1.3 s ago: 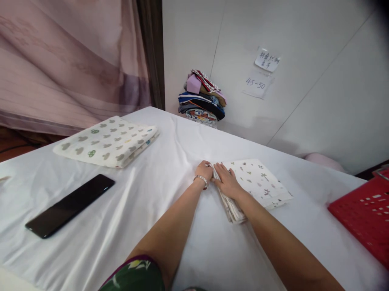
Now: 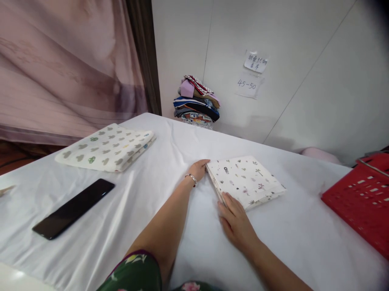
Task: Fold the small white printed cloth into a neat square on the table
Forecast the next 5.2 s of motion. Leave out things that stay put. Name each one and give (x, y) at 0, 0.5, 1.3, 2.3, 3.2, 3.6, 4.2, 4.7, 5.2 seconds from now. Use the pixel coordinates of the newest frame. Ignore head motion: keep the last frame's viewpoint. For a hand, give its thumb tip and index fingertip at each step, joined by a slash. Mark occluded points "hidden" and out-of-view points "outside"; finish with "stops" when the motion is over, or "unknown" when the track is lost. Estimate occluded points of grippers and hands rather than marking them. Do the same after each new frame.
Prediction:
left hand: (203, 166)/(209, 161) (204, 165)/(209, 163) (204, 165)/(208, 162) (208, 175)/(214, 170) (210, 173)/(213, 170) (214, 177)/(212, 183) (215, 177)/(213, 182) stops
right hand: (225, 217)/(217, 204) (228, 215)/(221, 199) (228, 213)/(222, 199) (229, 213)/(222, 199) (231, 206)/(228, 194) (221, 185)/(221, 187) stops

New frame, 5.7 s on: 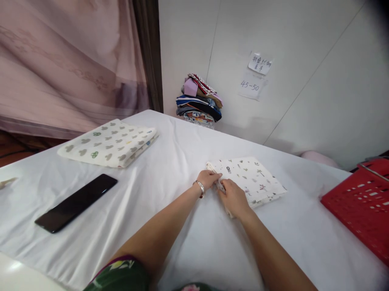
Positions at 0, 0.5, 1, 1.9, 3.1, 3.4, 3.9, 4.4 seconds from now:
small white printed cloth: (246, 182) (245, 182) (246, 182) (247, 191) (247, 193) (247, 195) stops
left hand: (221, 174)/(217, 181) (217, 177)/(215, 182) (215, 176)/(213, 179) (213, 185)/(213, 180) (229, 199)/(233, 189) (237, 201)/(236, 186) (236, 202)/(237, 187) unknown
right hand: (220, 190)/(221, 189) (226, 205)/(221, 193) (231, 210)/(223, 197) (257, 234)/(242, 219) (248, 198)/(252, 189) (251, 186)/(257, 177) (251, 180)/(257, 173) (228, 163)/(232, 156)

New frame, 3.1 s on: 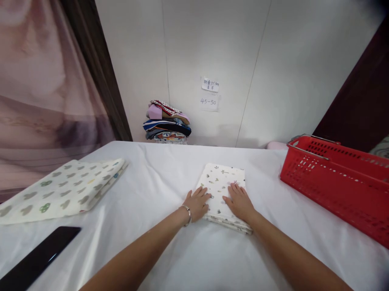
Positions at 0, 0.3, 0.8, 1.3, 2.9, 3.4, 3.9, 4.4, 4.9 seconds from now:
small white printed cloth: (223, 194) (224, 196) (225, 196) (226, 198) hidden (238, 190) stops
right hand: (225, 198)/(228, 188) (226, 186)/(230, 177) (226, 181)/(230, 173) (203, 172)/(206, 164) unknown

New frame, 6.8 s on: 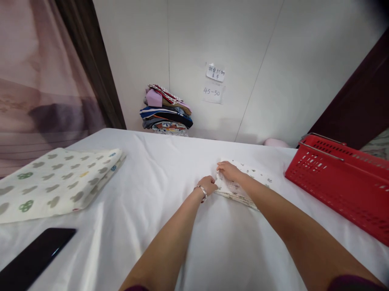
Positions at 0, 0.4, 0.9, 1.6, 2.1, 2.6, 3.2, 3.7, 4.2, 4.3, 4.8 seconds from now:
small white printed cloth: (245, 183) (245, 182) (250, 185) (247, 182) (248, 183) (245, 188) (243, 204) stops
left hand: (215, 188)/(215, 186) (215, 189)/(215, 187) (214, 186)/(214, 186) (215, 184)/(214, 179) (220, 182)/(213, 180) (214, 190)/(208, 185) (224, 209)/(218, 190) (235, 209)/(226, 193) unknown
right hand: (222, 170)/(216, 172) (219, 170)/(214, 171) (221, 189)/(216, 178) (284, 204)/(282, 200) (276, 202)/(276, 205) (274, 207)/(272, 207) (263, 224)/(258, 202) (251, 212)/(246, 193) (247, 190)/(247, 181) (246, 189)/(246, 181) (242, 185)/(241, 176)

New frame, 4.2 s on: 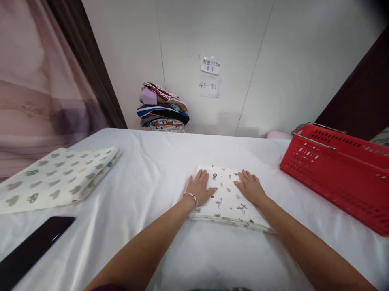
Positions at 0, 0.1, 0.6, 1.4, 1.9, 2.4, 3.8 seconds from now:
small white printed cloth: (228, 197) (228, 197) (228, 196) (231, 194) (214, 184) stops
right hand: (237, 183)/(238, 174) (236, 182)/(237, 174) (231, 178)/(232, 170) (260, 204)/(262, 193) (244, 185)/(249, 174) (245, 196)/(241, 190) (235, 201)/(227, 197)

